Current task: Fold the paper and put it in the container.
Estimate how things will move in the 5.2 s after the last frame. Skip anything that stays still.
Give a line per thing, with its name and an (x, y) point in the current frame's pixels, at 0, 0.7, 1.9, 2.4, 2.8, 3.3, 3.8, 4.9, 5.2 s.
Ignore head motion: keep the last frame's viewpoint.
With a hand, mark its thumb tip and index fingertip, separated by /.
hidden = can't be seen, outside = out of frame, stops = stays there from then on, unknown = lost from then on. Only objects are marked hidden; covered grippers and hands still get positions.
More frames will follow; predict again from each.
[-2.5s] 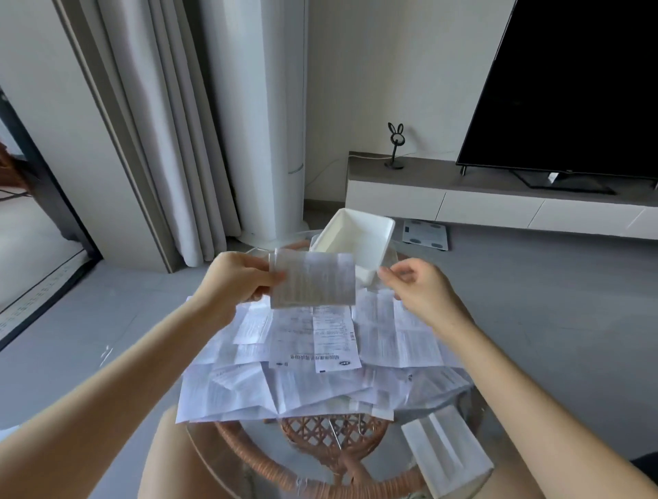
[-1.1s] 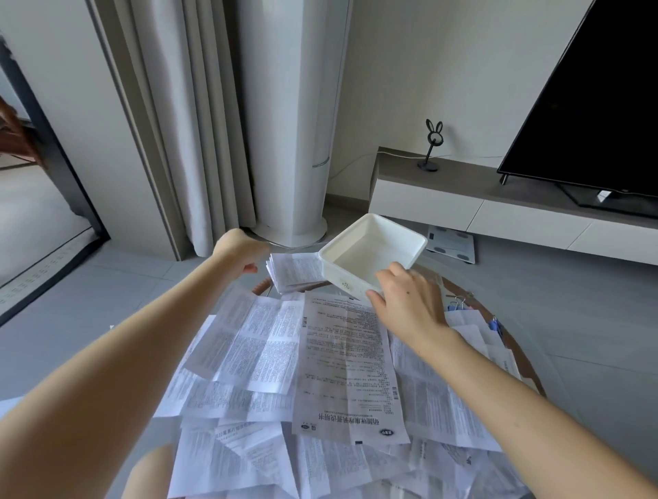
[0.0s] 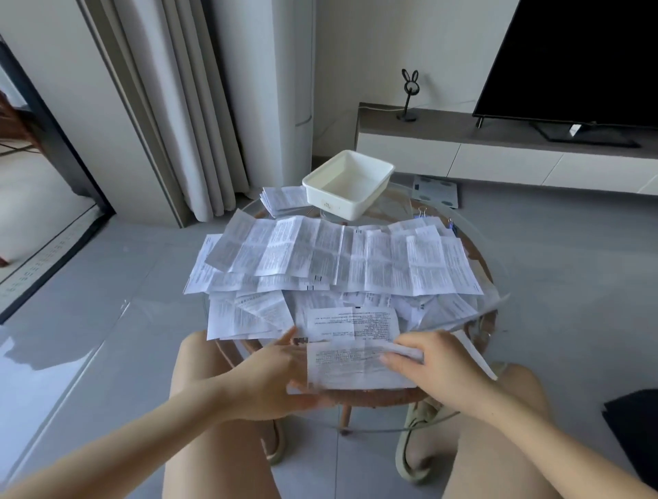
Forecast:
printed leaflet with bold title and logo: (356, 355) (365, 344) (361, 343) (363, 340) (358, 330) (347, 332) (345, 325) (356, 379) (356, 375)
left hand: (333, 396)/(328, 397) (348, 343)/(350, 339) (352, 344)/(347, 323) (349, 352)/(345, 327) (358, 356)/(357, 324) (338, 371)/(355, 356) (333, 367)/(337, 361) (320, 395)/(327, 401) (332, 407)/(344, 388)
right hand: (379, 353)/(411, 369) (357, 319)/(379, 328) (359, 310)/(375, 319) (362, 313)/(370, 304) (367, 363)/(366, 343) (400, 354)/(378, 330) (392, 353)/(385, 356) (355, 369)/(387, 379) (350, 365)/(373, 373)

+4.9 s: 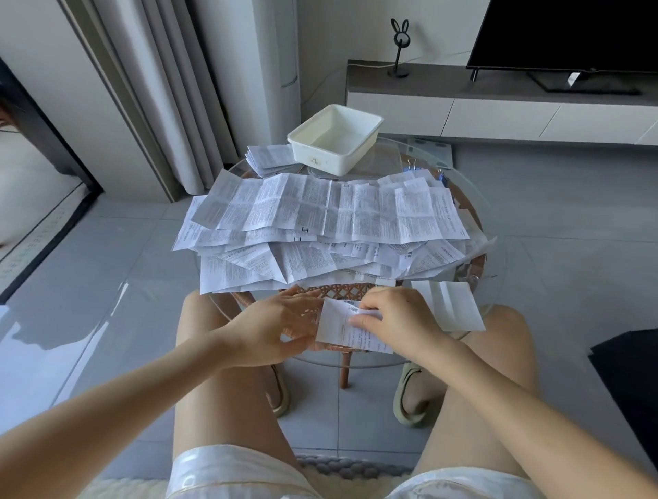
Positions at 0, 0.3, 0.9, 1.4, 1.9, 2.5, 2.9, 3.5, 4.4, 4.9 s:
printed leaflet with bold title and logo: (350, 326) (346, 321) (343, 323) (347, 323) (348, 321) (355, 320) (352, 321) (357, 328) (470, 290) (470, 290)
left hand: (312, 337)/(321, 344) (324, 346)/(335, 330) (327, 362)/(347, 332) (324, 364)/(344, 328) (321, 359)/(345, 331) (320, 363)/(346, 331) (288, 352)/(324, 341) (292, 343)/(320, 349) (365, 241)/(361, 219) (324, 243)/(333, 200)
right hand: (346, 313)/(377, 320) (342, 310)/(363, 315) (348, 302)/(364, 310) (346, 298)/(365, 308) (344, 300)/(359, 305) (385, 340)/(373, 294) (389, 340)/(375, 297) (375, 359)/(366, 341) (465, 251)/(459, 218) (434, 165)/(429, 168)

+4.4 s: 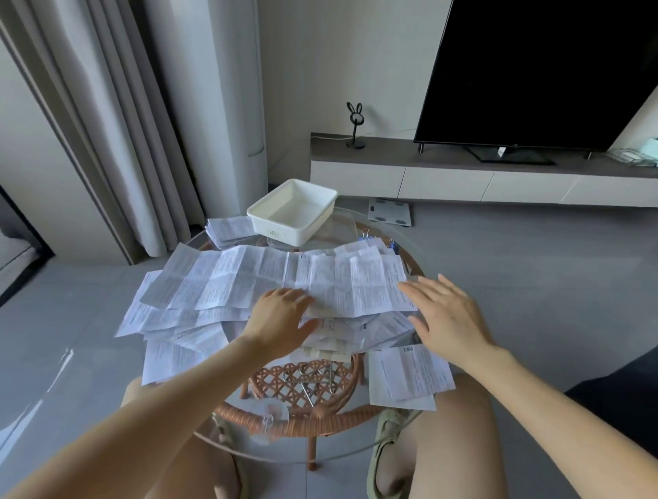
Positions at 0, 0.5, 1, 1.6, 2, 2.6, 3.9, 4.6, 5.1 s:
long creased printed leaflet: (285, 278) (290, 277) (289, 354) (320, 352) (311, 350) (310, 351) (315, 351) (307, 345) (311, 344)
left hand: (320, 315)/(316, 291) (278, 321)/(286, 278) (253, 385)/(285, 363) (269, 343)/(277, 300) (224, 320)/(240, 313) (292, 331)/(277, 295) (297, 327)/(282, 289) stops
right hand: (415, 321)/(407, 290) (370, 255)/(367, 256) (396, 397)/(382, 395) (348, 311)/(359, 321) (338, 297)/(346, 301) (332, 300)/(338, 303) (339, 298)/(339, 302) (293, 387)/(307, 362) (287, 433)/(286, 415)

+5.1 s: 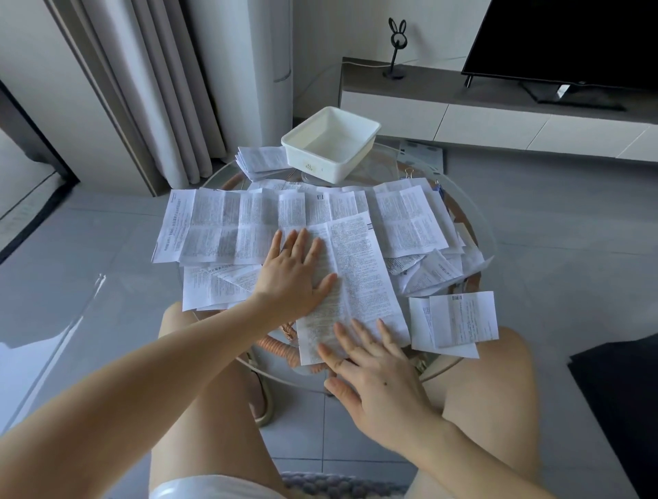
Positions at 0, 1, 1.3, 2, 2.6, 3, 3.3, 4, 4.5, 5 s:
long creased printed leaflet: (347, 286) (341, 286) (347, 283) (344, 293) (342, 287) (344, 286) (342, 284) (345, 284) (337, 280) (342, 347)
left hand: (337, 271)/(321, 231) (335, 274)/(358, 250) (347, 279)/(357, 252) (365, 320)/(368, 263) (365, 327)/(372, 268) (367, 349)/(384, 313) (342, 356)/(371, 336) (330, 368)/(317, 357) (325, 337)/(321, 340) (302, 363)/(317, 344)
right hand: (329, 369)/(323, 351) (335, 331)/(351, 313) (340, 330)/(341, 316) (357, 374)/(346, 355) (392, 371)/(390, 379) (402, 409)/(406, 405) (399, 372)/(406, 384) (394, 377)/(400, 380) (401, 366)/(382, 356) (379, 386)/(401, 386)

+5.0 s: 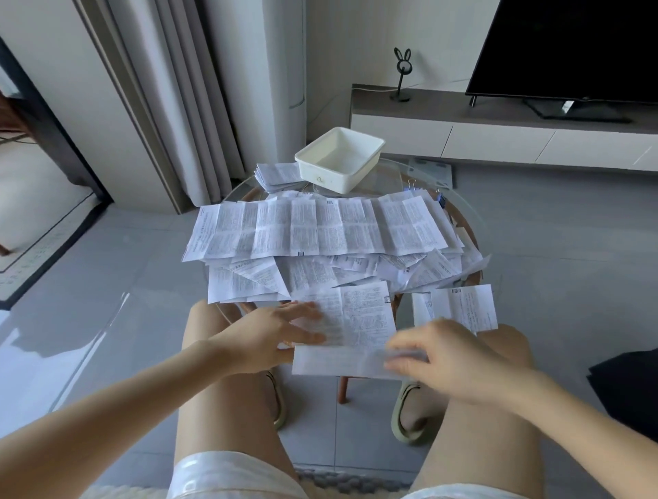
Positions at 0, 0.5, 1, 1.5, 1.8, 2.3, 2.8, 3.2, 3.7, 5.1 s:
long creased printed leaflet: (347, 331) (335, 330) (342, 330) (361, 339) (364, 328) (361, 313) (353, 290) stops
left hand: (312, 347)/(325, 332) (298, 340)/(288, 394) (301, 287)/(302, 307) (320, 258)/(322, 277) (319, 238)/(326, 254) (319, 232)/(325, 246) (364, 294)/(378, 274) (372, 350)/(401, 340) (369, 354)/(397, 339) (334, 379)/(341, 326)
right hand: (378, 360)/(399, 363) (361, 347)/(368, 347) (394, 378)/(375, 357) (384, 244)/(380, 244) (387, 237)/(387, 235) (381, 229)/(385, 231) (354, 221)/(371, 216) (352, 226)/(375, 225) (350, 231)/(359, 233) (349, 231)/(363, 226)

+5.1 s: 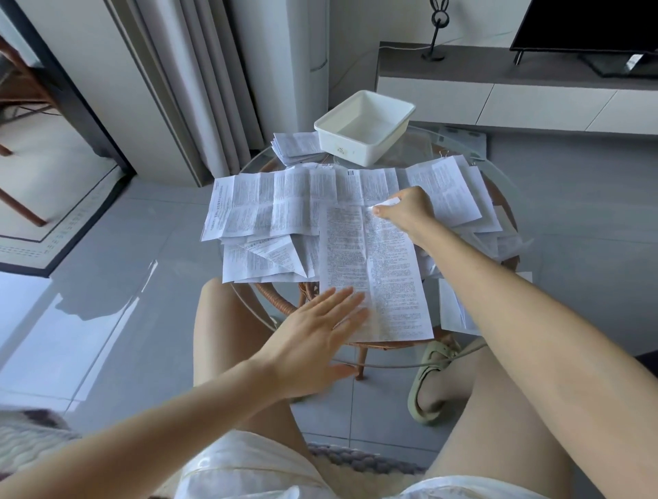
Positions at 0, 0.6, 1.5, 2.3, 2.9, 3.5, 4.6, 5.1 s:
long creased printed leaflet: (370, 272) (369, 286) (363, 310) (372, 307) (372, 307) (371, 307) (360, 306) (360, 315)
left hand: (351, 367)/(360, 312) (351, 351)/(361, 340) (328, 342)/(327, 330) (360, 312)/(357, 289) (360, 311)/(354, 286) (357, 314)/(351, 286) (325, 331)/(342, 306) (320, 352)/(342, 335)
right hand: (372, 208)/(387, 204) (389, 211)/(432, 156) (377, 281)/(393, 290) (381, 277)/(390, 277) (377, 277)/(389, 272) (376, 279)/(391, 278) (420, 340)/(394, 307) (375, 373)/(366, 340)

